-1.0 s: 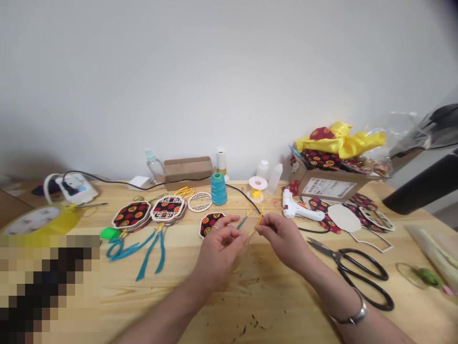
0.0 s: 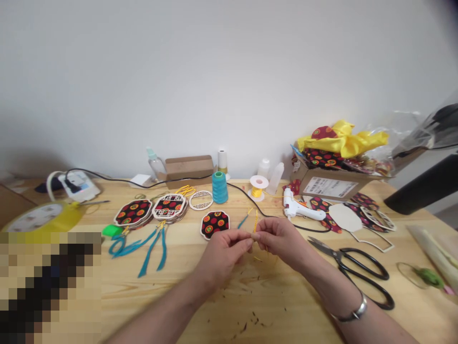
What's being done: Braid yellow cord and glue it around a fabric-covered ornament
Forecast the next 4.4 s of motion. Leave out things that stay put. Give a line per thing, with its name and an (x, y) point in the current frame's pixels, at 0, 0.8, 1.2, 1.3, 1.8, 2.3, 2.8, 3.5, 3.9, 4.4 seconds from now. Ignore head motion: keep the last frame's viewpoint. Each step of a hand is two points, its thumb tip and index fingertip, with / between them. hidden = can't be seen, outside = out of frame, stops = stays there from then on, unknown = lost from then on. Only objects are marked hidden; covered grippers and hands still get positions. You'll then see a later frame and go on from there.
yellow cord: (255, 235) (252, 234) (244, 227) (243, 226) (243, 226) (252, 234) (254, 234) (257, 227) (258, 228) (255, 230)
left hand: (254, 240)/(259, 241) (253, 239)/(256, 242) (246, 228)/(247, 234) (245, 227)/(246, 232) (244, 227)/(244, 231) (254, 236)/(257, 240) (255, 237)/(258, 242) (249, 232)/(249, 241) (258, 252)/(260, 256) (253, 239)/(252, 228)
right hand: (253, 235)/(258, 242) (251, 233)/(255, 240) (255, 229)/(262, 241) (254, 234)/(257, 241) (252, 245)/(254, 251) (249, 230)/(258, 237) (252, 229)/(259, 237) (258, 226)/(262, 235) (257, 225)/(259, 233) (255, 232)/(259, 239)

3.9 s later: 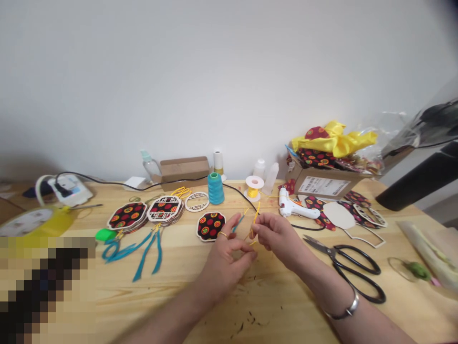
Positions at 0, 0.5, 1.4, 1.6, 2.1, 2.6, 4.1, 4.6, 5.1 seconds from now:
yellow cord: (254, 228) (250, 231) (250, 238) (250, 238) (247, 234) (241, 233) (250, 236) (250, 233) (254, 226)
left hand: (254, 253)/(256, 256) (248, 239)/(248, 229) (251, 242)/(254, 245) (251, 242)/(254, 245) (248, 237)/(250, 241) (241, 228)/(243, 232) (250, 237)/(252, 241) (249, 237)/(252, 240) (243, 235)/(244, 242)
right hand: (252, 225)/(255, 233) (251, 233)/(255, 239) (248, 237)/(254, 240) (248, 237)/(254, 240) (249, 234)/(249, 238) (246, 245)/(247, 252) (248, 226)/(256, 235) (247, 234)/(254, 239) (256, 224)/(259, 231)

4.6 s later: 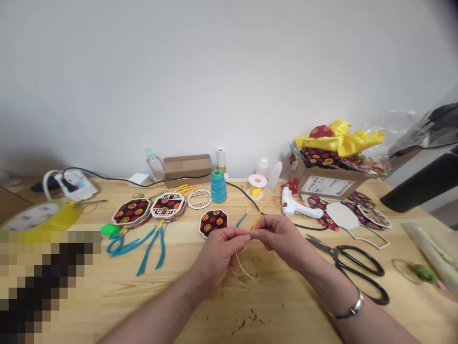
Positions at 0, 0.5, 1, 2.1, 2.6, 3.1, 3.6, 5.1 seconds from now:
yellow cord: (253, 231) (257, 224) (256, 225) (254, 235) (256, 244) (256, 246) (252, 232) (250, 233)
left hand: (251, 235)/(255, 238) (246, 233)/(247, 239) (245, 230)/(249, 224) (253, 242)/(258, 241) (257, 249)/(255, 258) (257, 250)/(255, 252) (252, 237)/(255, 240) (250, 234)/(252, 243)
right hand: (250, 232)/(257, 237) (258, 222)/(261, 230) (258, 223)/(260, 231) (254, 235)/(258, 240) (254, 245)/(260, 247) (255, 246)/(259, 247) (250, 232)/(254, 238) (248, 226)/(249, 232)

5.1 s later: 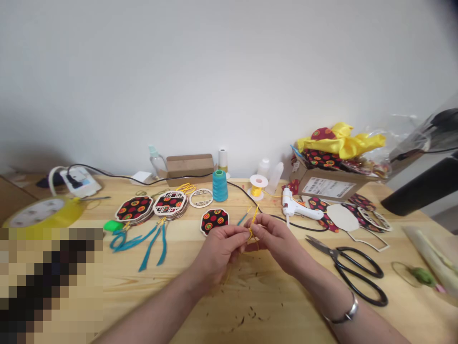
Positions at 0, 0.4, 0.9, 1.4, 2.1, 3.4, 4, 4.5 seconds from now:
left hand: (251, 233)/(253, 242) (254, 236)/(257, 244) (257, 238)/(258, 244) (255, 237)/(258, 246) (253, 236)/(256, 243) (249, 235)/(245, 232) (253, 238)/(254, 242) (255, 240)/(258, 241)
right hand: (249, 225)/(250, 230) (251, 227)/(258, 235) (252, 228)/(259, 236) (251, 230)/(258, 237) (250, 233)/(258, 240) (253, 228)/(262, 236) (253, 232)/(260, 241) (252, 235)/(260, 242)

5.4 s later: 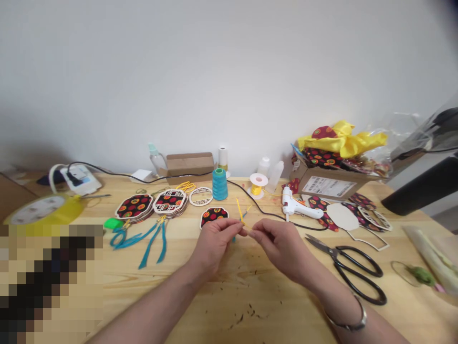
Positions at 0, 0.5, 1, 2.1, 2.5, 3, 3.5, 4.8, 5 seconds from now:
yellow cord: (243, 226) (242, 224) (252, 226) (255, 224) (258, 221) (255, 223) (251, 228) stops
left hand: (243, 223)/(245, 228) (243, 223)/(242, 225) (251, 231)/(253, 233) (249, 230)/(251, 237) (251, 239)/(255, 241) (254, 240)/(252, 236) (250, 233)/(252, 233) stops
right hand: (251, 233)/(254, 243) (250, 241)/(248, 246) (245, 226)/(254, 233) (255, 225)/(259, 231) (258, 217)/(259, 227) (252, 224)/(258, 231) (252, 229)/(255, 236) stops

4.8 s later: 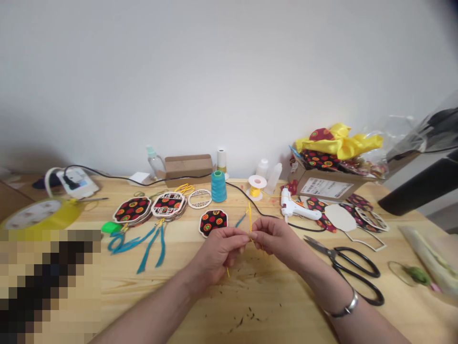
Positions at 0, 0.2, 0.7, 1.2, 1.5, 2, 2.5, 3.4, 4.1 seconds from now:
yellow cord: (250, 232) (251, 231) (250, 231) (249, 232) (249, 231) (246, 228) (243, 227) (250, 225) (251, 226)
left hand: (251, 237)/(252, 240) (251, 235)/(252, 238) (250, 236)/(252, 238) (249, 236)/(250, 241) (250, 236)/(249, 242) (245, 230)/(244, 235) (243, 221)/(243, 228) (251, 226)/(252, 230) (250, 229)/(253, 236)
right hand: (248, 233)/(254, 239) (249, 232)/(255, 238) (248, 231)/(254, 236) (248, 233)/(252, 235) (248, 234)/(252, 237) (250, 227)/(248, 234) (247, 240)/(248, 248) (247, 222)/(251, 227) (249, 221)/(253, 232)

